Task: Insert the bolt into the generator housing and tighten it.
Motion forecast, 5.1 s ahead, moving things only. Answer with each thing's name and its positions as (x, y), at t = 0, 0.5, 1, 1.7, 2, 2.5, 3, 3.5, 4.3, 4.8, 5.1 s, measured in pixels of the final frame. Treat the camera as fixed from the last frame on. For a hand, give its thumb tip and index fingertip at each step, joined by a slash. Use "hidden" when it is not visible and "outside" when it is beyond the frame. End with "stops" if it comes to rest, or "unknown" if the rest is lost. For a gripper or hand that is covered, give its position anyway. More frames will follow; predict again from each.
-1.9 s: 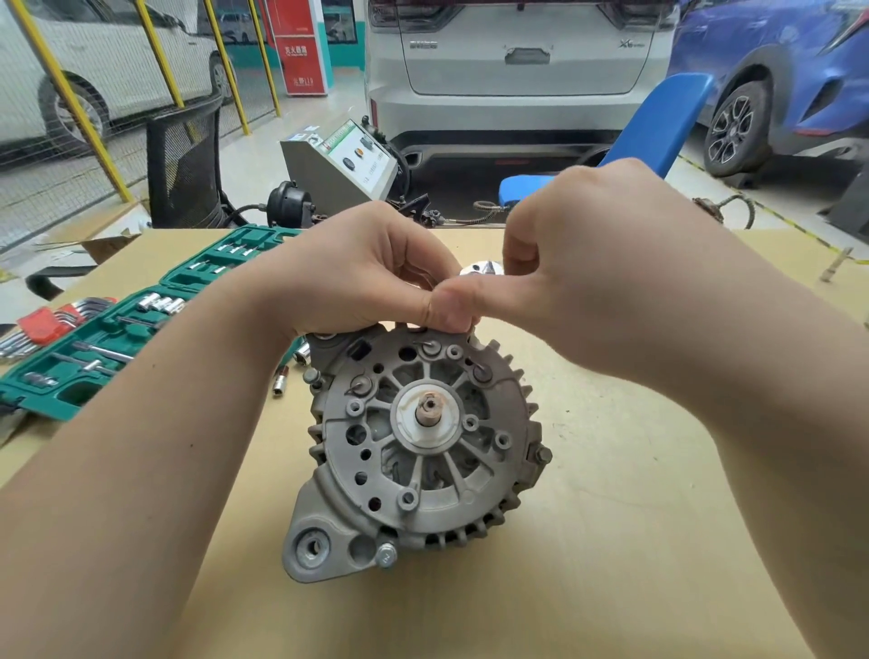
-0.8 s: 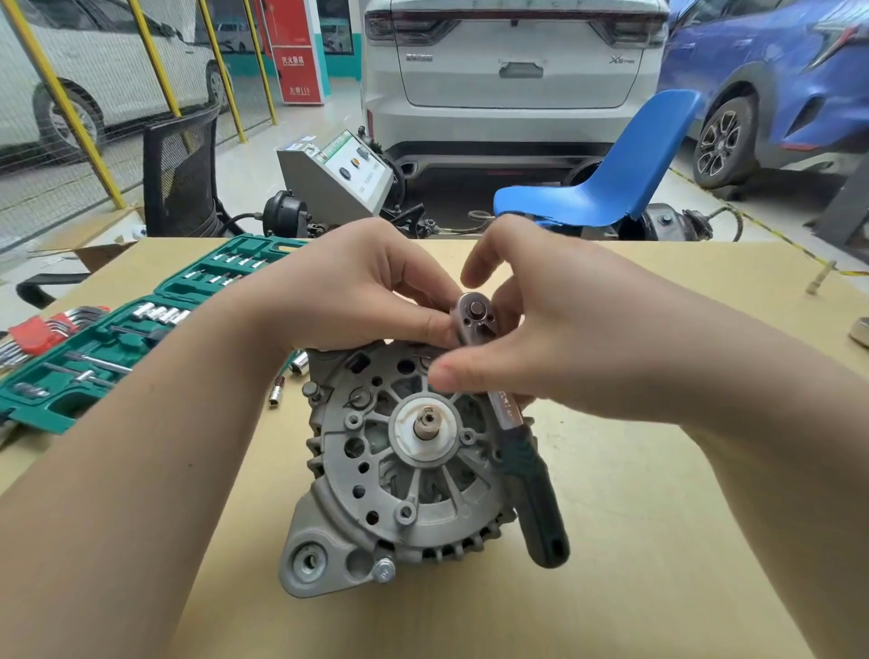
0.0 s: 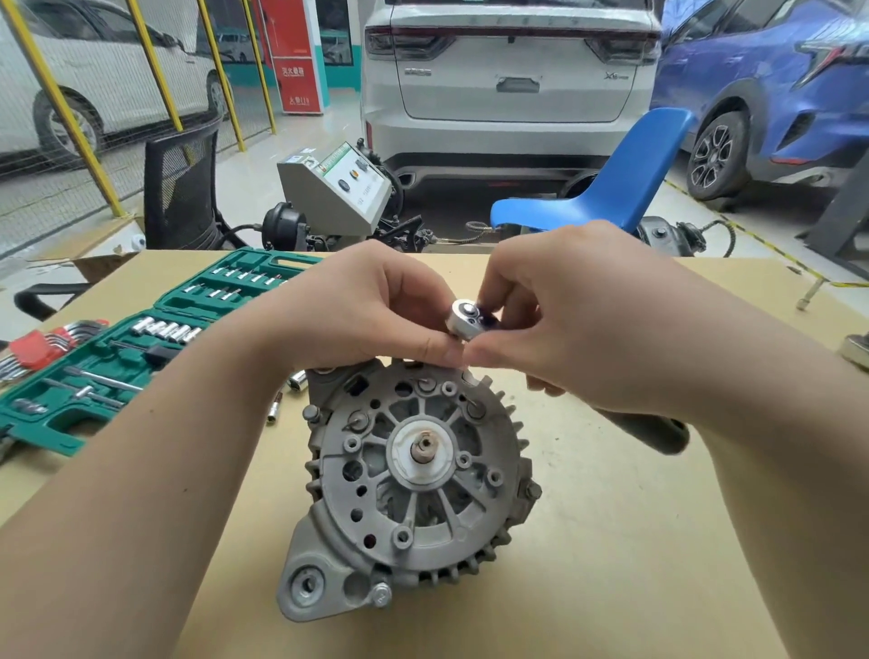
ratchet wrench with dark green handle: (489, 325) (477, 330) (475, 328) (490, 333) (511, 414) (524, 404) (537, 381) (464, 331) (517, 403) (525, 396) (472, 333)
right hand: (453, 341)/(487, 321) (452, 361)/(482, 328) (469, 340)/(461, 326) (457, 349)/(469, 328) (441, 364)/(505, 335) (458, 355)/(495, 329) (447, 368)/(479, 331) (454, 353)/(471, 324) (449, 346)/(491, 337) (440, 356)/(481, 326) (442, 357)/(474, 328)

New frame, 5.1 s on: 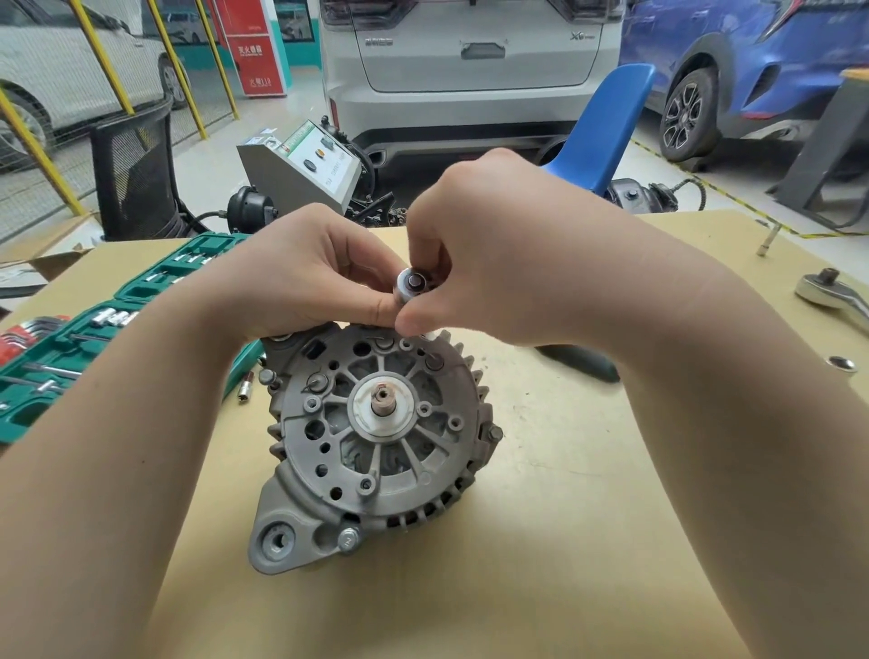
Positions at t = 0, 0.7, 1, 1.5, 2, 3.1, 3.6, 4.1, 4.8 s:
ratchet wrench with dark green handle: (424, 287) (444, 276) (418, 286) (421, 281) (492, 338) (442, 279) (442, 280) (441, 274) (418, 287)
left hand: (419, 304)/(427, 289) (411, 313)/(426, 288) (414, 312)/(420, 292) (413, 306)/(422, 290) (418, 306)/(420, 291) (405, 318)/(413, 294) (420, 312)/(422, 294) (412, 316)/(419, 297) (404, 324)/(421, 311)
right hand: (395, 313)/(426, 282) (421, 294)/(407, 278) (385, 314)/(427, 283) (377, 314)/(452, 291) (397, 320)/(431, 289) (432, 297)/(423, 278) (396, 314)/(407, 292) (415, 305)/(415, 281) (400, 307)/(448, 284)

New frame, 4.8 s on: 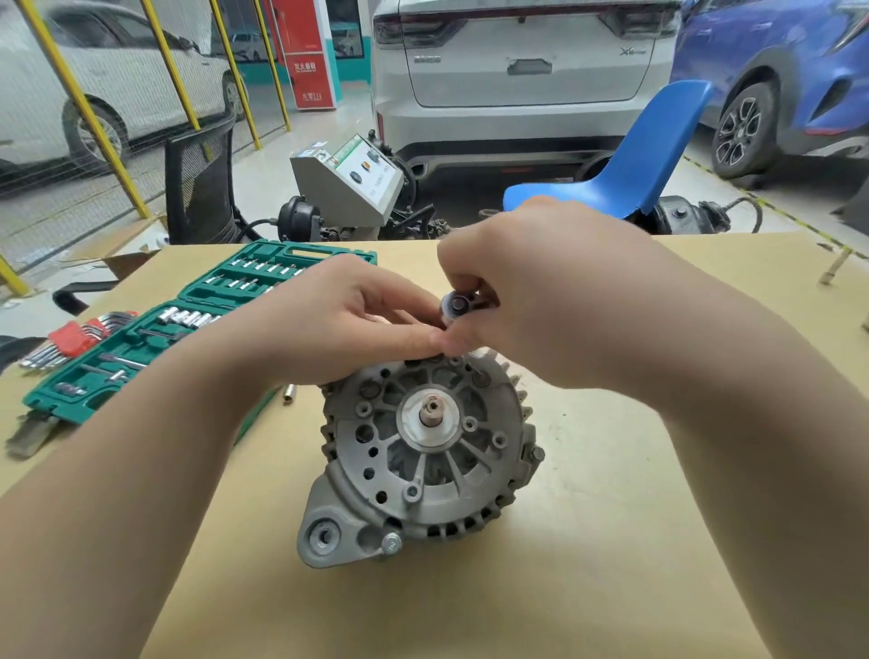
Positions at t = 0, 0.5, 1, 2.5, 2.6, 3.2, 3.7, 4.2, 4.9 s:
gray metal generator housing: (426, 435) (432, 433) (433, 430) (397, 417) (398, 415) (398, 434) (388, 439) stops
ratchet wrench with dark green handle: (464, 304) (475, 297) (487, 257) (484, 319) (485, 309) (487, 342) (480, 341) (489, 340) (481, 344)
left hand: (448, 340)/(465, 327) (448, 357)/(469, 334) (510, 526)/(442, 372) (479, 355)/(481, 341) (483, 345)/(488, 335) (488, 379)/(483, 353) (481, 374)/(485, 343) (485, 369)/(487, 346) (490, 369)/(490, 352)
right hand: (446, 323)/(495, 304) (439, 331)/(465, 298) (453, 278)/(475, 257) (459, 333)/(451, 314) (465, 320)/(447, 306) (454, 365)/(473, 339) (460, 347)/(491, 344) (489, 347)/(466, 327) (456, 363)/(479, 338)

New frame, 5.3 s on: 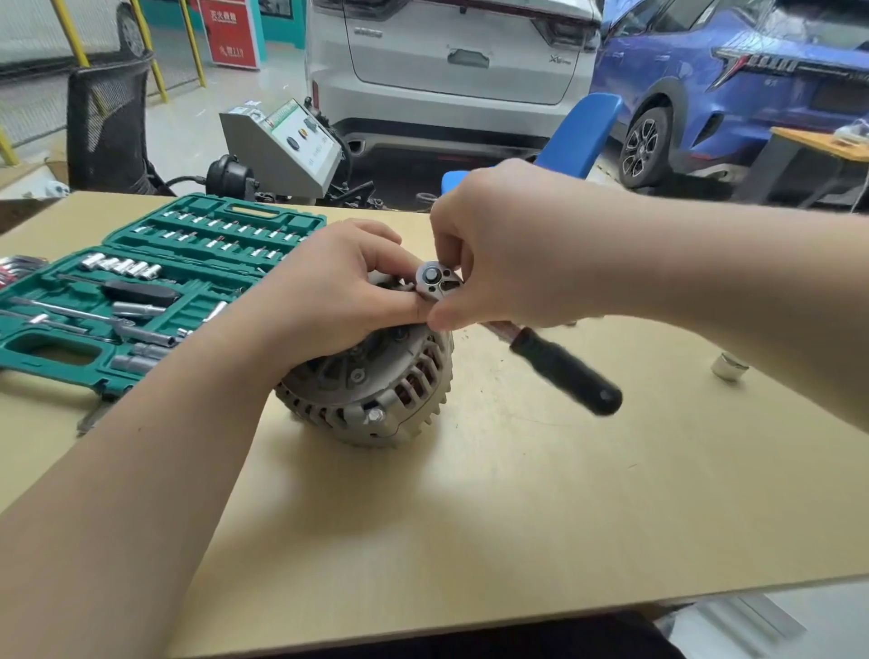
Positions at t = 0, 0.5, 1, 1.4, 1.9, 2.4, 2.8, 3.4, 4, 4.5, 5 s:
gray metal generator housing: (367, 360) (367, 361) (366, 358) (366, 359) (366, 360) (366, 359) (367, 357) (378, 351) (374, 352) (385, 350) (381, 353)
ratchet wrench with dark green handle: (505, 330) (509, 318) (506, 311) (497, 258) (431, 271) (431, 270) (477, 231) (509, 248) (513, 236) (523, 260) (503, 233)
left hand: (452, 303)/(453, 286) (454, 303)/(459, 284) (454, 296)/(458, 279) (446, 297)/(450, 282) (437, 298)/(433, 290) (440, 298)/(439, 291) (429, 283)/(443, 250) (434, 295)/(451, 235) (507, 233)/(503, 213) (490, 253)/(517, 237) (469, 245)/(460, 258)
right hand: (432, 311)/(460, 281) (433, 310)/(460, 282) (418, 287)/(457, 294) (421, 272)/(454, 272) (409, 274)/(431, 275) (411, 274)/(463, 273) (410, 254)/(455, 219) (436, 294)/(421, 272) (432, 292)/(428, 283) (436, 291)/(435, 275) (431, 290)/(420, 278)

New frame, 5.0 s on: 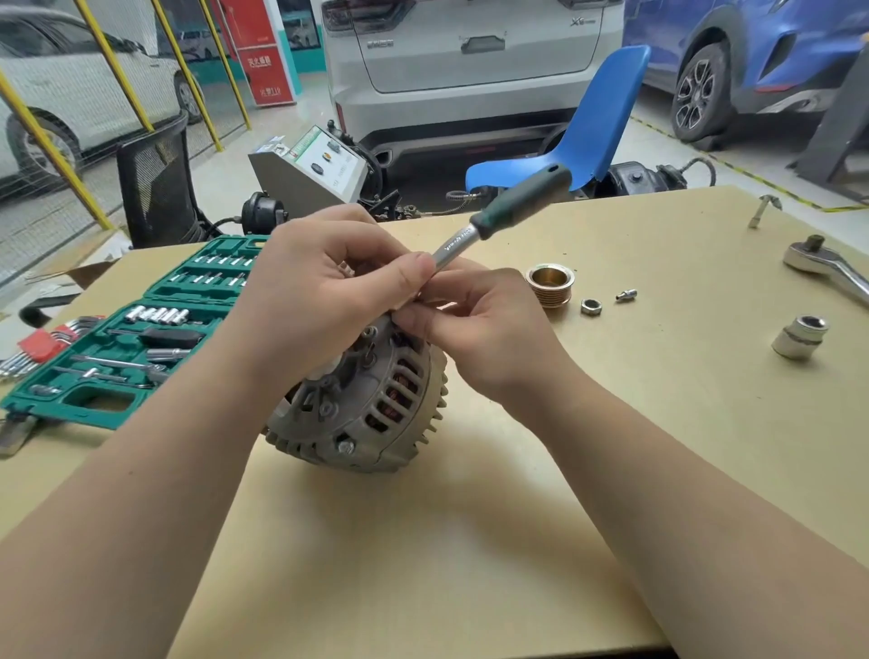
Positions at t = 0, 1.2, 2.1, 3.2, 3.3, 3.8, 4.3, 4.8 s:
ratchet wrench with dark green handle: (463, 239) (469, 245) (473, 252) (479, 258) (479, 255) (488, 272) (478, 260) (478, 258)
left hand: (426, 258)/(423, 272) (431, 259)/(430, 252) (434, 263)/(434, 253) (435, 265)/(432, 252) (436, 264)/(431, 252) (443, 269)/(441, 251) (437, 265)/(434, 253) (437, 265)/(433, 255)
right hand: (402, 308)/(389, 297) (411, 307)/(391, 292) (407, 313)/(395, 294) (401, 308)/(391, 290) (397, 315)/(392, 289) (400, 329)/(408, 300) (399, 318)/(397, 284) (397, 314)/(394, 286)

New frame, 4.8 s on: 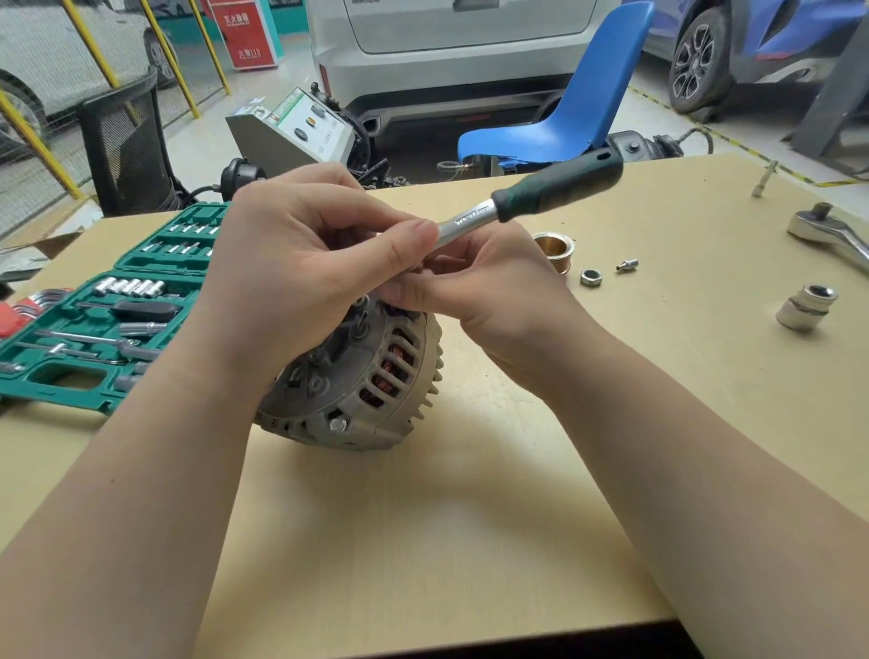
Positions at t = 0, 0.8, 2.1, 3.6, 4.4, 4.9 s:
ratchet wrench with dark green handle: (478, 215) (478, 219) (426, 184) (461, 208) (463, 207) (466, 219)
left hand: (432, 223)/(427, 212) (434, 224)/(426, 212) (406, 275)/(393, 203) (394, 250)/(428, 227) (408, 287)/(416, 228) (394, 286)/(408, 225)
right hand: (388, 280)/(384, 251) (394, 281)/(391, 258) (443, 136)/(459, 103) (493, 168)/(505, 129) (494, 172)/(521, 135) (502, 178)/(559, 162)

